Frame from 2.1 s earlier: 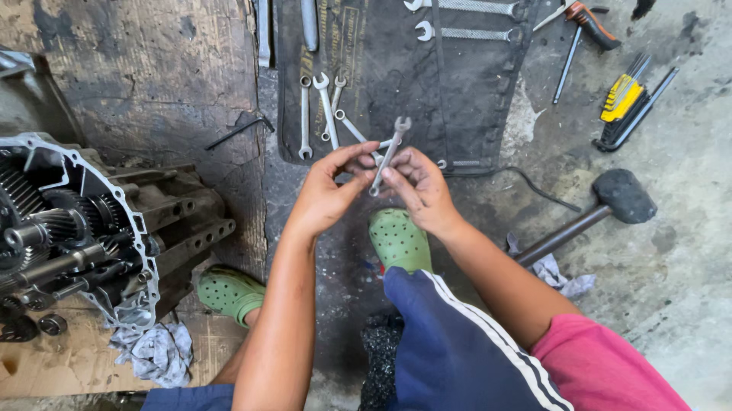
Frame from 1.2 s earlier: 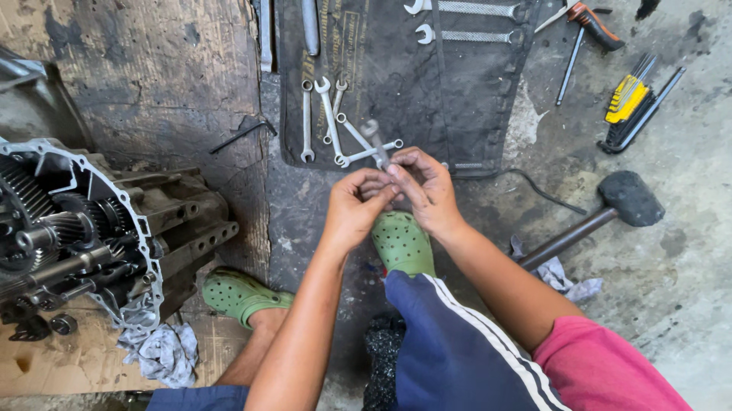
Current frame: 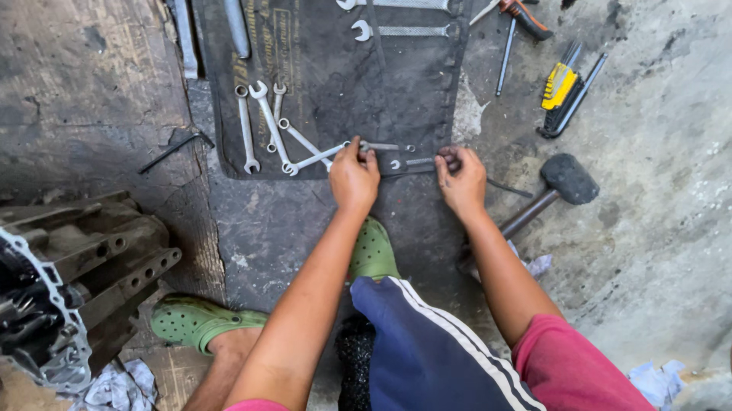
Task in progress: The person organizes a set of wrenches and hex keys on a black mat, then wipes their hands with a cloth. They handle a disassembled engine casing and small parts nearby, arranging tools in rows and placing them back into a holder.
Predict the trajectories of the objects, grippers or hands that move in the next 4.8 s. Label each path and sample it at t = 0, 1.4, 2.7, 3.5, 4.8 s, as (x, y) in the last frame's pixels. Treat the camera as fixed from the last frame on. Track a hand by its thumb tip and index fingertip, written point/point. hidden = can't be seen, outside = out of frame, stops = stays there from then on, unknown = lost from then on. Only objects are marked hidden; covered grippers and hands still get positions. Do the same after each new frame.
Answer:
small combination wrench: (384, 146) (417, 148) stops
small dull combination wrench: (277, 112) (277, 112) (243, 135) (380, 131) (390, 137)
left hand: (369, 151)/(356, 139) (399, 179)/(386, 144) (227, 143)/(222, 135) (360, 137)/(369, 119) (375, 136)/(375, 129)
right hand: (436, 153)/(442, 148) (445, 150)/(457, 134) (444, 152)/(451, 142) (441, 153)/(444, 147) (400, 141)/(407, 142)

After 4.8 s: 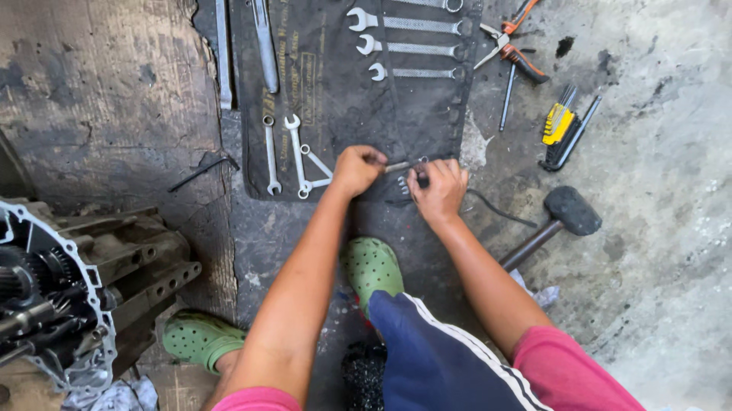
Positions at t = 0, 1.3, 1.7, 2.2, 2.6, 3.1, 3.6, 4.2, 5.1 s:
small dull combination wrench: (400, 166) (427, 161) stops
short silver combination wrench: (323, 183) (323, 183) (338, 171) (375, 148) (410, 148) (414, 148) (427, 147) stops
medium silver combination wrench: (321, 166) (321, 166) (321, 166) (321, 166) (321, 166) (321, 166) (321, 166) (321, 166) (373, 146)
left hand: (387, 164)/(387, 157) (314, 196)/(309, 180) (315, 185)/(312, 175) (351, 144)/(353, 137) (387, 148)/(379, 137) (419, 165)/(400, 149) (418, 174)/(395, 142) (317, 206)/(314, 195) (338, 141)/(343, 130)
right hand: (410, 169)/(417, 170) (404, 188)/(408, 183) (357, 169)/(352, 157) (454, 173)/(458, 163) (447, 164)/(456, 150) (450, 170)/(460, 156) (445, 170)/(458, 154) (338, 185)/(346, 176) (382, 146)/(383, 131)

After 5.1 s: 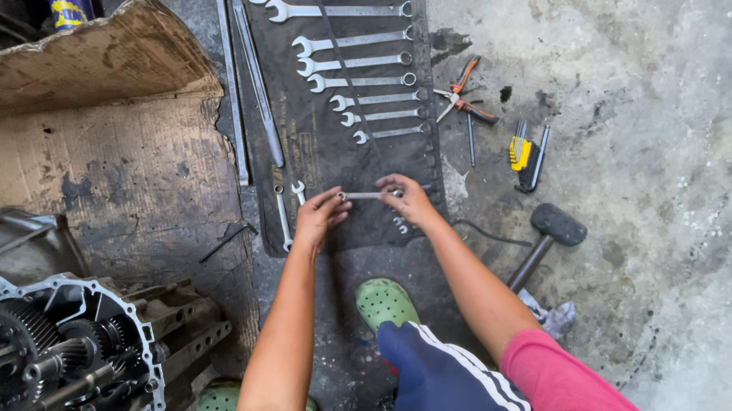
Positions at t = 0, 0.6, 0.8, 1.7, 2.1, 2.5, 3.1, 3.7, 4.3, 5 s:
medium silver combination wrench: (366, 195) (387, 198) (368, 207) (391, 183) (392, 182) (397, 182) (411, 177) stops
bright silver combination wrench: (302, 202) (302, 202) (302, 202) (302, 202) (302, 202) (302, 202) (302, 202) (310, 207) (322, 202) (345, 223)
left hand: (338, 198)/(341, 189) (363, 221)/(367, 216) (362, 232)/(367, 225) (367, 183)/(361, 176) (371, 193)/(354, 183) (384, 193)/(358, 182) (323, 233)/(319, 228) (286, 286)/(286, 277) (299, 267)/(301, 258) (311, 228)/(313, 222)
right hand: (375, 194)/(373, 182) (389, 189)/(389, 176) (366, 206)/(365, 196) (435, 184)/(439, 173) (434, 185)/(440, 171) (433, 186)/(439, 172) (378, 209)/(381, 205) (317, 226)/(329, 210) (327, 207)/(326, 201) (357, 228)/(350, 213)

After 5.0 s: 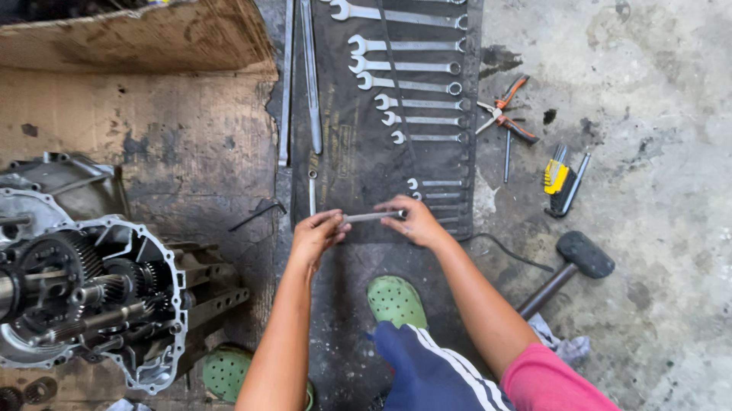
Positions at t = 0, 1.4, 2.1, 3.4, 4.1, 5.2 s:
bright silver combination wrench: (371, 216) (362, 213) (362, 213) (362, 213) (362, 213) (355, 220)
grey steel combination wrench: (312, 195) (381, 187) (385, 189) (392, 175) (415, 172) (438, 171)
left hand: (337, 216)/(340, 211) (361, 200)/(366, 193) (362, 195)/(357, 178) (377, 169)/(373, 176) (391, 176)/(381, 167) (334, 236)/(331, 226)
right hand: (381, 223)/(377, 208) (419, 191)/(410, 192) (418, 184)/(414, 177) (417, 168)/(426, 169) (413, 169)/(423, 171) (369, 217)/(371, 210)

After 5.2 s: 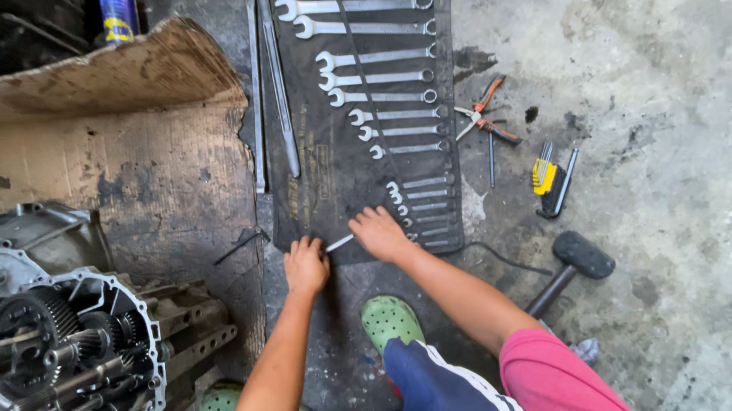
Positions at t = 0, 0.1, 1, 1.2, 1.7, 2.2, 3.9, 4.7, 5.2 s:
bright silver combination wrench: (339, 243) (344, 237) (357, 176) (358, 174) (382, 172) (389, 170) (412, 178) stops
hex key set in yellow and black holders: (550, 182) (550, 182) (550, 182) (550, 182) (550, 182) (550, 182) (350, 260) outside outside
left hand: (322, 257)/(319, 247) (325, 245)/(323, 241) (343, 178)/(343, 175) (345, 174)/(343, 172) (375, 168)/(372, 165) (370, 170)/(357, 174) outside outside outside
right hand: (356, 235)/(357, 229) (363, 235)/(359, 220) (393, 181)/(407, 179) (392, 175)/(404, 173) (392, 169)/(400, 170) (393, 173)/(401, 172) (374, 248)/(370, 212) (240, 248)/(250, 249) (253, 236)/(251, 227)

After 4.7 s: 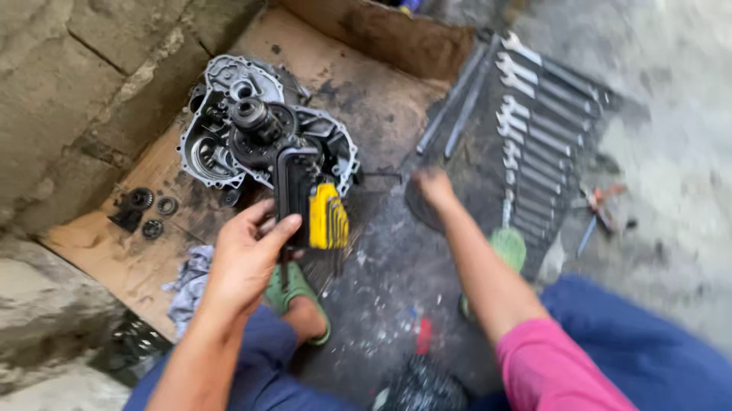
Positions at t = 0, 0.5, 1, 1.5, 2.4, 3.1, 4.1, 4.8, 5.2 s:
hex key set in yellow and black holders: (311, 210) (291, 183) (277, 198) (274, 199) (230, 206) (243, 191) (381, 284) stops
black L-shaped hex key: (382, 175) (382, 175) (445, 194) (435, 220) (408, 224) (396, 234) (413, 212) hidden hidden
crumpled pale blue cloth: (191, 285) (191, 285) (191, 285) (191, 285) (191, 285) (191, 285) (208, 290) (359, 179) (336, 154)
left hand: (300, 209)/(302, 193) (276, 200)/(280, 190) (261, 216)/(268, 207) (256, 217)/(264, 200) (216, 229)/(226, 210) (229, 203)/(231, 195) (232, 287)/(195, 267) (358, 192)/(370, 185) (307, 127)/(329, 126)
right hand: (408, 166)/(409, 173) (396, 175)/(396, 170) (438, 197)/(432, 199) (427, 227)/(435, 235) (401, 224)/(399, 225) (397, 241)/(397, 248) (429, 210)/(428, 218) (385, 222)/(370, 225) (448, 239)/(442, 242)

